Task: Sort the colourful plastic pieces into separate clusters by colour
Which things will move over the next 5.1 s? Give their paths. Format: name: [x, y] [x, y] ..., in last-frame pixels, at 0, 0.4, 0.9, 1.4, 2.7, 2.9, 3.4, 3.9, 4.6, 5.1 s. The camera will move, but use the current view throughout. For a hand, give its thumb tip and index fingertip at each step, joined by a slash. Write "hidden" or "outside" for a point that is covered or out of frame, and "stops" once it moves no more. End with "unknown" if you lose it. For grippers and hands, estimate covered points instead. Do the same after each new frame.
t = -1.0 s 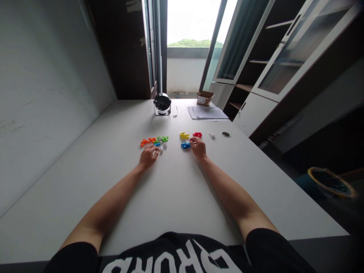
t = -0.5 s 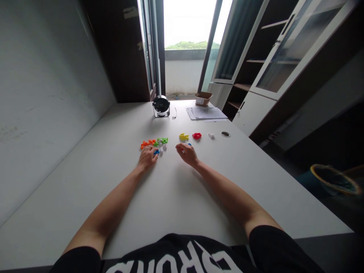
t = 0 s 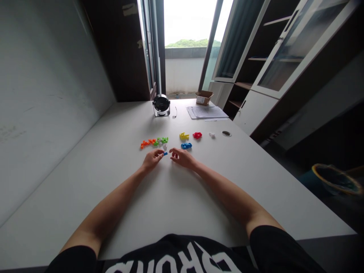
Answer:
left hand: [163, 155]/[164, 153] [166, 156]/[166, 157] [166, 155]/[168, 156] [167, 158]/[168, 158] [166, 156]/[167, 161] [167, 160]/[169, 158] stops

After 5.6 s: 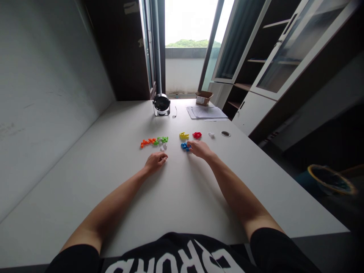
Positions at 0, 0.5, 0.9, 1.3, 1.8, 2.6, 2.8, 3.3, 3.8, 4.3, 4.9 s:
white plastic screw piece: [162, 149] [162, 149] [162, 149] [161, 150] [167, 157] stops
left hand: [166, 159]/[168, 159] [166, 159]/[168, 159] [161, 155]/[164, 146] [159, 156]/[167, 149] [164, 158]/[165, 157] stops
right hand: [191, 149]/[189, 148] [187, 151]/[188, 151] [178, 154]/[179, 155] [173, 157]/[172, 158] [172, 158]/[170, 153] [171, 157]/[169, 155] stops

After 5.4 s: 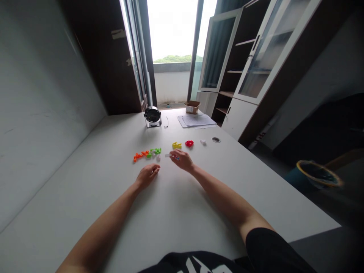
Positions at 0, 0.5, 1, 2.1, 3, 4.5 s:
white plastic screw piece: [168, 155] [202, 145] [203, 143] [202, 143] hidden [201, 142]
left hand: [158, 169]/[160, 169] [158, 171]/[161, 171] [159, 171]/[161, 172] [159, 171]/[161, 172] [159, 171]/[161, 172] [153, 157]/[155, 150]
right hand: [172, 156]/[170, 155] [203, 146]/[205, 146] [204, 146]/[205, 144] [200, 147]/[201, 145] [196, 149]/[196, 146] [163, 168]/[159, 165]

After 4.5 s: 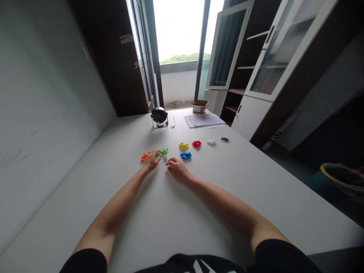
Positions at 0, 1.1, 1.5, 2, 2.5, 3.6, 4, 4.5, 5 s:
white plastic screw piece: [159, 154] [166, 165] [167, 166] [166, 167] [166, 166] stops
left hand: [160, 157]/[161, 151] [164, 167]/[167, 162] [167, 165]/[165, 166] [166, 164]/[161, 169] [165, 161]/[163, 168] [164, 168]/[166, 167] [164, 167]/[166, 169] [164, 165]/[166, 167] [164, 163]/[168, 163]
right hand: [170, 168]/[166, 166] [172, 165]/[169, 165] [170, 169]/[167, 165] [170, 170]/[169, 168] [169, 168]/[170, 168] [171, 165]/[170, 164] [171, 165]/[170, 163] [170, 166]/[171, 167] [170, 166]/[173, 169]

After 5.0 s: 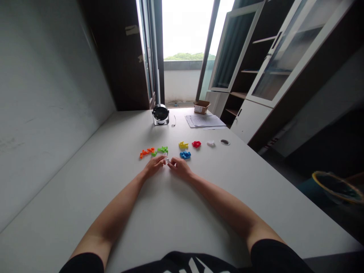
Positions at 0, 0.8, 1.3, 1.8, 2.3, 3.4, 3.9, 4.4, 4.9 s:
right hand: [169, 165]/[172, 167] [168, 165]/[172, 169] [168, 164]/[172, 168] [168, 164]/[173, 168] [168, 164]/[172, 168] [168, 166]/[171, 167] [169, 164]/[170, 164] stops

